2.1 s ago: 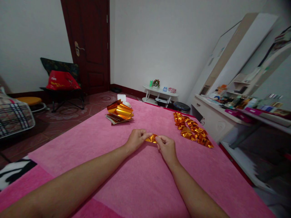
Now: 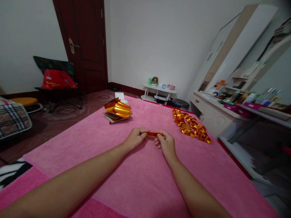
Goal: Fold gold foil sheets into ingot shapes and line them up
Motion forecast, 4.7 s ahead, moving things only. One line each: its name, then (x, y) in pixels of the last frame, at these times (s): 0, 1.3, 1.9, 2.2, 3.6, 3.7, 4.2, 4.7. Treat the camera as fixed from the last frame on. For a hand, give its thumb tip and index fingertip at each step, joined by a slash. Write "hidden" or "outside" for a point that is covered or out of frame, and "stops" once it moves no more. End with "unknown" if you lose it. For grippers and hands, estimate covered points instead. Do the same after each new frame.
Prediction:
gold foil ingot: (152, 134) (152, 135) (152, 131) (153, 131) (153, 130) (153, 130) (156, 129) (202, 138)
left hand: (147, 135)/(153, 135) (149, 129)/(145, 136) (149, 127)/(146, 133) (149, 128)/(146, 133) (150, 126)/(148, 131) (150, 126)/(148, 131) (150, 124)/(149, 129) (151, 126)/(149, 132)
right hand: (158, 134)/(156, 134) (158, 131)/(158, 137) (158, 128)/(158, 134) (158, 128)/(158, 134) (159, 129)/(158, 133) (159, 128)/(158, 133) (164, 128)/(161, 129) (199, 138)/(197, 136)

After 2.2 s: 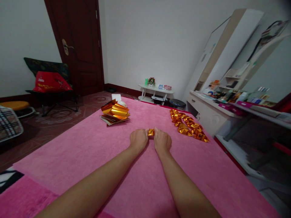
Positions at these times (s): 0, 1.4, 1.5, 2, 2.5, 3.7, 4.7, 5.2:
gold foil ingot: (151, 133) (151, 131) (152, 131) (154, 130) (199, 137) (206, 142) stops
gold foil sheet with white back: hidden hidden hidden hidden hidden (120, 111) (144, 132) (157, 143)
left hand: (147, 129)/(144, 134) (148, 127)/(146, 132) (148, 127)/(146, 132) (148, 126)/(147, 130) (149, 127)/(148, 133) (136, 124)/(137, 126) unknown
right hand: (156, 129)/(157, 134) (157, 129)/(156, 134) (157, 129)/(156, 134) (162, 129)/(159, 130) (197, 137)/(194, 135) (149, 137)/(145, 135) (160, 128)/(151, 129) (156, 134)/(158, 128)

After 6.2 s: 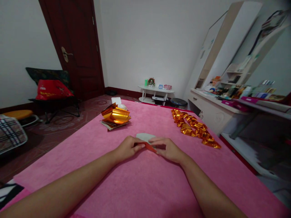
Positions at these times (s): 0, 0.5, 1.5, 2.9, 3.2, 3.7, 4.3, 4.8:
gold foil sheet with white back: (146, 141) (147, 139) (151, 135) (156, 136) stops
left hand: (144, 145)/(149, 146) (141, 137)/(139, 141) (149, 133)/(149, 132) (149, 132)/(149, 133) (148, 132)/(149, 133) (147, 132)/(148, 132) (148, 133)/(146, 132) (148, 133)/(144, 126)
right hand: (155, 152)/(149, 145) (155, 142)/(157, 146) (156, 137)/(157, 138) (166, 132)/(166, 136) (166, 132)/(168, 133) (166, 132)/(166, 132) (166, 132)/(167, 133) (166, 133)/(170, 132)

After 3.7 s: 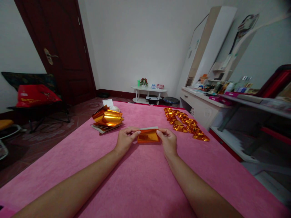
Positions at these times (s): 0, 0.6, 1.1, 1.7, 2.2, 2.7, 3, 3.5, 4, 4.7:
gold foil sheet with white back: (149, 136) (149, 137) (149, 137) (149, 136) (149, 137) (149, 138) (149, 138) (149, 138) (149, 139) (148, 143)
left hand: (140, 132)/(141, 132) (140, 133)/(139, 132) (141, 133)/(137, 126) (140, 132)/(136, 126) (142, 134)/(139, 128) (142, 135)/(140, 129) (142, 135)/(140, 129) (142, 133)/(139, 127) (141, 135)/(139, 129) (139, 139)/(145, 137)
right hand: (158, 131)/(158, 131) (158, 130)/(160, 131) (158, 131)/(162, 130) (158, 130)/(157, 129) (158, 130)/(156, 132) (158, 130)/(157, 133) (159, 130)/(157, 132) (159, 130)/(157, 132) (158, 131)/(156, 135) (155, 138)/(155, 140)

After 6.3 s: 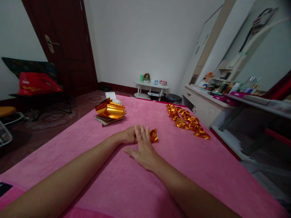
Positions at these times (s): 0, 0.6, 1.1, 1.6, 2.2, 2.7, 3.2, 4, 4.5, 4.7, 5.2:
gold foil sheet with white back: (151, 136) (147, 137) (150, 137) (151, 135) (153, 149) (140, 132) (152, 137) (153, 137) (150, 140) stops
right hand: (124, 150)/(136, 126) (156, 145)/(151, 138) (154, 138)/(152, 138) (159, 136)/(157, 138) (156, 137)/(155, 141) (158, 136)/(158, 130) (159, 133)/(156, 133) (163, 131)/(160, 133) unknown

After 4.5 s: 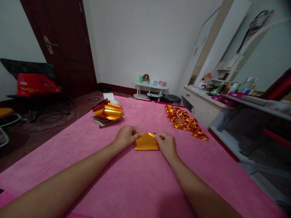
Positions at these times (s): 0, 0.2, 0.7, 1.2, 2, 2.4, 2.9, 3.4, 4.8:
gold foil sheet with white back: (147, 142) (147, 143) (146, 143) (151, 143) (144, 140) (142, 140) (146, 143) (145, 128) (139, 136)
left hand: (141, 135)/(138, 137) (141, 138)/(143, 135) (148, 150)/(144, 140) (145, 146)/(144, 141) (169, 141)/(168, 134) (169, 142)/(163, 131) (139, 138)/(139, 128) (134, 127)/(136, 121) (138, 132)/(137, 128)

